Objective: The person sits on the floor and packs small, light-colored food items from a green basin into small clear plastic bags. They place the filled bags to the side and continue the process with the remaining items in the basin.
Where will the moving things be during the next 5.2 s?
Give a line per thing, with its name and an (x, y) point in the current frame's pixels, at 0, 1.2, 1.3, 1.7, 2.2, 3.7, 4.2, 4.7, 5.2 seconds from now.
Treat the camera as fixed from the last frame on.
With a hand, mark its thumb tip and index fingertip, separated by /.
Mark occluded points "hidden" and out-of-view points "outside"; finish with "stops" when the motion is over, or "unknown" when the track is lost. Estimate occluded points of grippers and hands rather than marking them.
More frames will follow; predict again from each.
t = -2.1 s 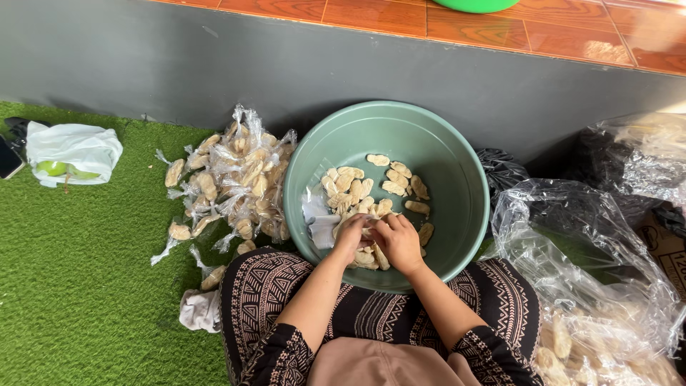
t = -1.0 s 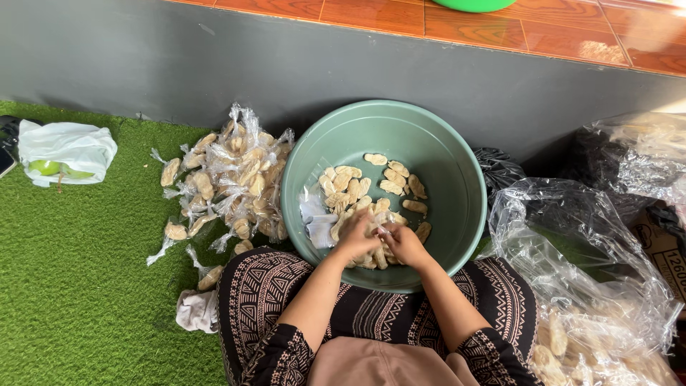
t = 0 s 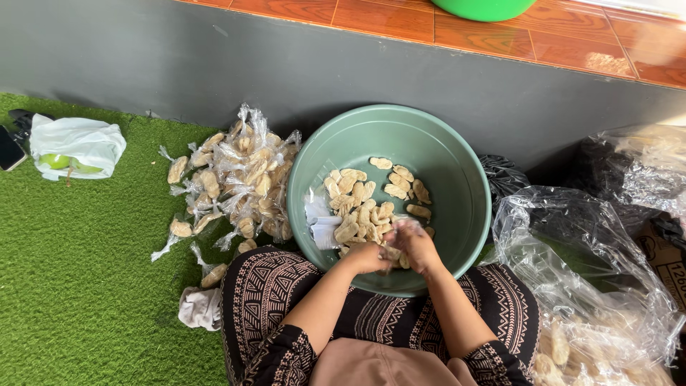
small clear bag filled with crackers: (394, 241) (378, 238) (383, 237) (386, 234) (380, 230) (378, 239) (334, 174) hidden hidden
left hand: (391, 268)/(384, 261) (368, 226)/(366, 215) (378, 233)/(379, 226) (385, 235)/(386, 223) (380, 227)/(377, 210) (377, 233)/(376, 235) (321, 182)/(325, 182) (328, 179)/(323, 167) (324, 199)/(322, 188)
right hand: (404, 222)/(395, 225) (377, 235)/(376, 233) (383, 234)/(385, 231) (387, 227)/(389, 229) (384, 233)/(377, 228) (379, 244)/(380, 235) (370, 240)/(378, 215) (370, 248)/(372, 222) (370, 252)/(368, 232)

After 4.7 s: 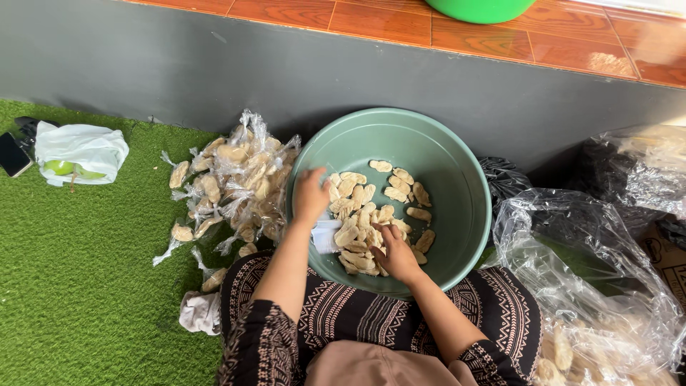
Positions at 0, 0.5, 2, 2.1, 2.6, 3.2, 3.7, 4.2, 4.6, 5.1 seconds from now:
small clear plastic bag: (322, 186) (323, 187) (391, 233) (390, 233) (392, 227) (352, 207) (348, 207) (347, 208) (349, 207) (367, 223)
left hand: (329, 181)/(324, 170) (325, 201)/(323, 191) (389, 238)/(387, 240) (386, 232)/(387, 234) (388, 237)/(385, 223) (346, 208)/(353, 195) (341, 206)/(345, 197) (341, 209)/(346, 200) (345, 209)/(349, 199) (360, 217)/(367, 212)
right hand: (370, 250)/(373, 224) (371, 255)/(369, 235) (385, 242)/(387, 242) (383, 241)/(385, 243) (404, 225)/(408, 218) (375, 256)/(372, 245) (396, 234)/(396, 230) (372, 246)/(363, 240) (370, 230)/(367, 224) (386, 221)/(390, 217)

